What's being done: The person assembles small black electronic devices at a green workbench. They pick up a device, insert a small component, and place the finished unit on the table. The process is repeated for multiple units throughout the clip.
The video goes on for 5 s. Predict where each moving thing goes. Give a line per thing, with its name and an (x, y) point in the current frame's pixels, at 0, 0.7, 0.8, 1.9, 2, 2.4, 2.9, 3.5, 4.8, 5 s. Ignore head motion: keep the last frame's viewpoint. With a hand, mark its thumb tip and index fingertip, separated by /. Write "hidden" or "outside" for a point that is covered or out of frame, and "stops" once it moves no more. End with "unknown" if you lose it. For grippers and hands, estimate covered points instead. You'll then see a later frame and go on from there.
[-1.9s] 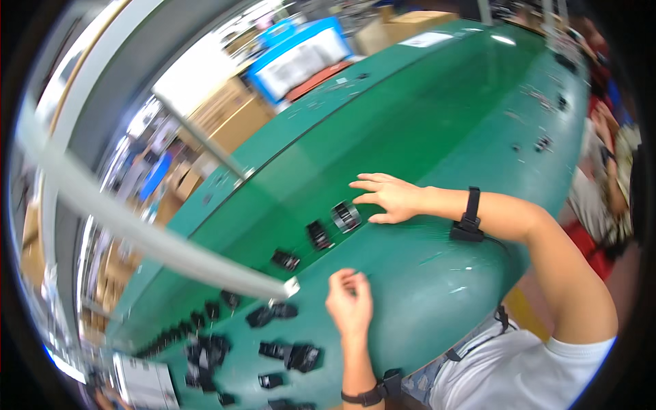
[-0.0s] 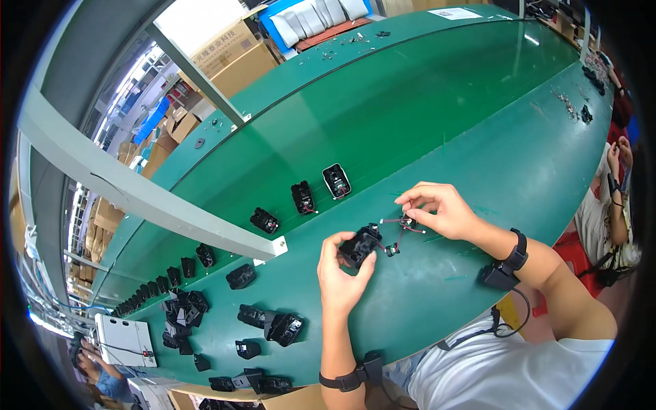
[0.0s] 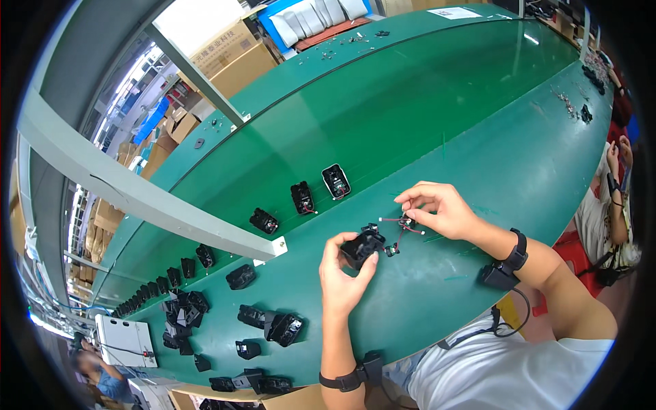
black plastic housing: (362, 247) (394, 267) (393, 268) (387, 261) (389, 261) (388, 258) (385, 242) (389, 251) (347, 177) (335, 183)
small wired circuit module: (406, 220) (399, 247) (396, 253) (400, 264) (400, 264) (396, 266) hidden hidden hidden hidden
left hand: (375, 258)/(353, 235) (401, 280)/(392, 247) (400, 281)/(391, 249) (388, 284)/(376, 239) (386, 284)/(375, 239) (386, 279)/(377, 239) (376, 243)/(382, 227) (367, 242)/(370, 257) (304, 334)/(286, 329) (308, 334)/(280, 330)
right hand: (411, 216)/(398, 200) (404, 243)/(390, 217) (404, 249)/(390, 233) (408, 261)/(407, 255) (406, 262)/(406, 254) (403, 269)/(403, 262) (404, 268)/(396, 250) (408, 237)/(393, 247) (357, 193)/(356, 182) (347, 197)/(339, 182)

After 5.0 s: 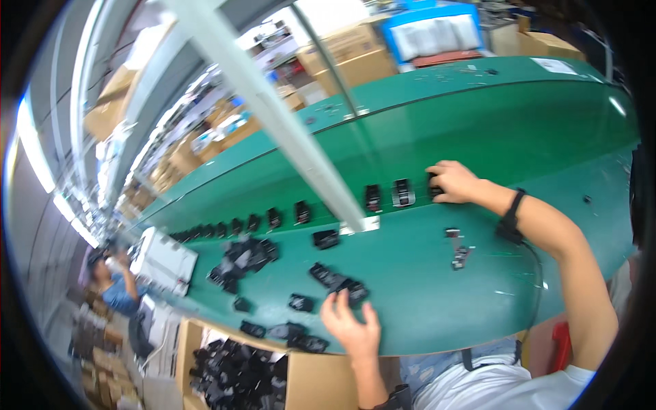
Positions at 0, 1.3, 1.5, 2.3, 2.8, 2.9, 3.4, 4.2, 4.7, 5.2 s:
black plastic housing: (435, 186) (407, 189) stops
black plastic housing: (354, 292) (457, 251) (486, 235) (470, 242) (472, 242) (474, 242) (475, 237) hidden hidden hidden
small wired circuit module: hidden (495, 237) (495, 236) (493, 235) (492, 234) (491, 235) (493, 236) (502, 220) (495, 234) (488, 241)
left hand: (366, 305)/(344, 293) (464, 258)/(441, 225) (490, 247)/(477, 213) (478, 247)/(471, 235) (480, 252)/(474, 240) (483, 254)/(477, 242) (484, 248)/(475, 242) (456, 236)/(446, 228) (485, 247)/(479, 242) (480, 245)/(475, 247)
right hand: (438, 202)/(436, 187) (498, 237)/(493, 231) (502, 237)/(497, 231) (482, 238)/(478, 233) (494, 237)/(496, 231) (491, 237)/(493, 232) (494, 236)/(495, 234) (501, 217)/(499, 213) (497, 236)/(498, 230) (492, 242)/(493, 239)

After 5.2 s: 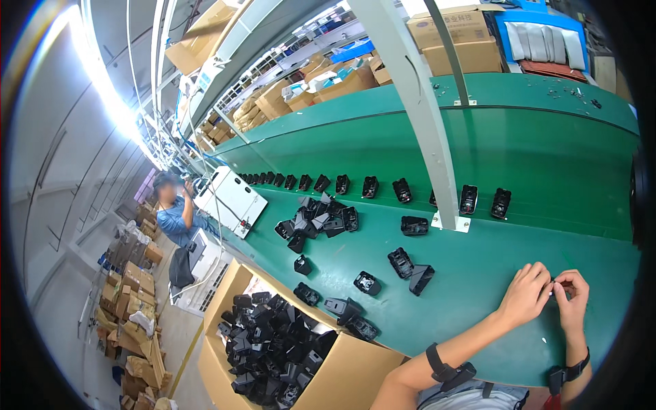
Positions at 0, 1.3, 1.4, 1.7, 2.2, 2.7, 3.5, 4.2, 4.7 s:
black plastic housing: hidden (546, 290) (550, 290) (554, 284) (553, 283) (551, 284) (546, 293) (531, 201) (551, 229)
small wired circuit module: (554, 283) (547, 295) (548, 296) (546, 300) (547, 299) hidden hidden hidden hidden
left hand: (547, 285)/(542, 284) (541, 315)/(552, 267) (541, 316)/(553, 268) (546, 287)/(552, 265) (547, 287)/(545, 254) (539, 272)/(543, 262) (538, 272)/(539, 273) (524, 302)/(520, 272) (441, 225)/(427, 212)
right hand: (556, 285)/(558, 283) (551, 296)/(553, 291) (549, 299)/(552, 292) (548, 302)/(553, 296) (546, 305)/(549, 295) (550, 299)/(547, 294) (550, 299)/(541, 301) (525, 219)/(528, 205) (533, 280)/(536, 260)

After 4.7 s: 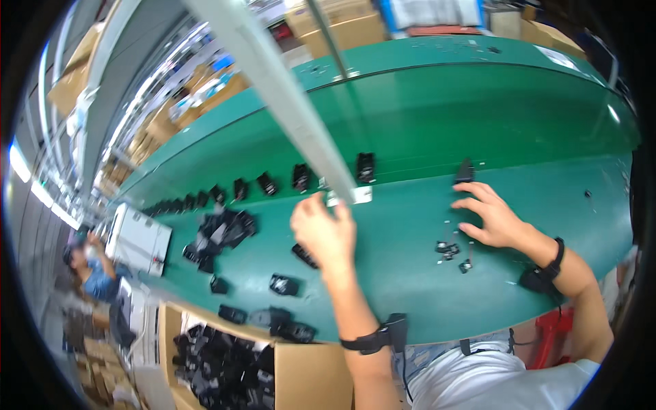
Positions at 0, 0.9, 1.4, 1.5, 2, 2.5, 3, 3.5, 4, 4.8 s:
black plastic housing: (464, 172) (452, 160) (398, 164) (390, 164) (366, 167) stops
black plastic housing: (316, 214) (328, 217) (367, 210) (373, 209) (403, 216) (399, 213) (426, 207) (450, 217) (461, 217) (471, 223)
small wired circuit module: (588, 194) (588, 194) (588, 194) (588, 194) (588, 194) (553, 174) (455, 222) (467, 219) (469, 225) (469, 237)
left hand: (338, 204)/(319, 195) (337, 223)/(312, 215) (376, 214)/(350, 203) (381, 216)/(359, 201) (403, 229)/(394, 204) (401, 223)/(390, 202) (431, 219)/(414, 193) (448, 238)/(437, 206) (456, 243)/(450, 207) (456, 246)/(458, 214)
right hand: (462, 227)/(457, 207) (442, 171)/(452, 157) (395, 144)/(403, 161) (394, 152)/(398, 162) (538, 178)/(537, 171) (555, 180)/(552, 172) (457, 219)/(451, 215) (475, 214)/(466, 211) (473, 229)/(474, 223) (476, 241)/(477, 236)

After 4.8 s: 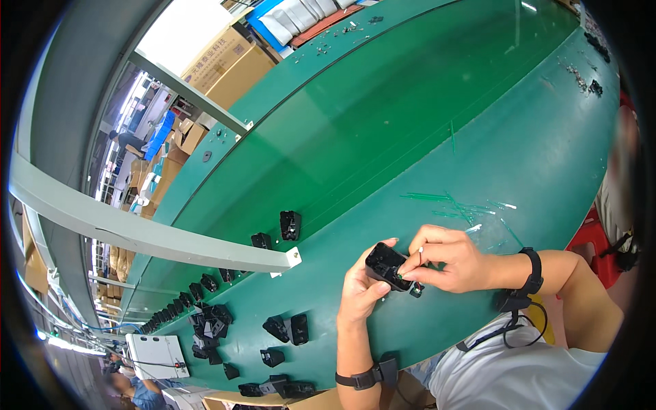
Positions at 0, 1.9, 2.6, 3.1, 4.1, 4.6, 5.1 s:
black plastic housing: (390, 266) (321, 180) (289, 216) stops
black plastic housing: (298, 329) hidden (307, 311) (323, 286) (415, 247) (412, 251) (401, 257)
small wired circuit module: hidden hidden hidden (423, 256) (436, 230) (431, 239) (419, 248)
left hand: (389, 287)/(389, 241) (316, 315)/(292, 312) (328, 313)/(311, 312) (352, 290)/(330, 283) (435, 249)/(422, 239) (425, 248)/(421, 243) (415, 252)/(409, 250)
right hand: (408, 276)/(406, 271) (343, 181)/(334, 171) (425, 298)/(396, 277) (420, 256)/(408, 258) (432, 219)/(438, 223) (436, 234)/(431, 230) (424, 251)/(421, 241)

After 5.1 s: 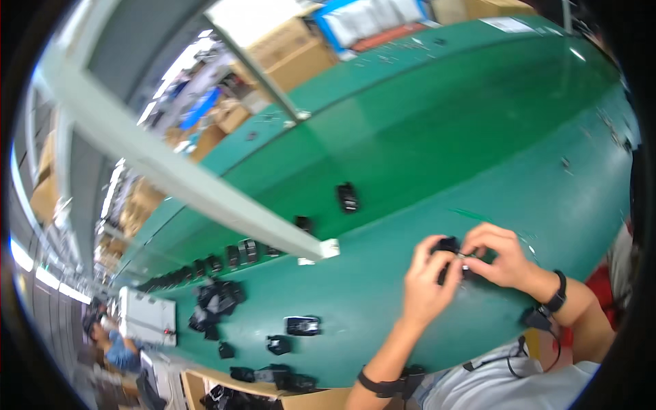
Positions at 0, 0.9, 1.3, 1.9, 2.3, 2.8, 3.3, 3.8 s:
black plastic housing: (448, 260) (461, 248) (471, 247) (472, 248) (465, 255) (465, 259) (448, 267) (372, 192)
left hand: (458, 260)/(453, 257) (462, 263)/(459, 255) (469, 275)/(457, 237) (470, 273)/(451, 228) (471, 274)/(453, 226) (479, 274)/(459, 234) (473, 264)/(439, 223) (324, 319)/(294, 307)
right hand: (466, 261)/(467, 251) (476, 260)/(475, 251) (476, 265)/(479, 259) (472, 269)/(471, 258) (477, 277)/(467, 265) (480, 269)/(469, 272) (475, 263)/(470, 261) (380, 208)/(376, 191)

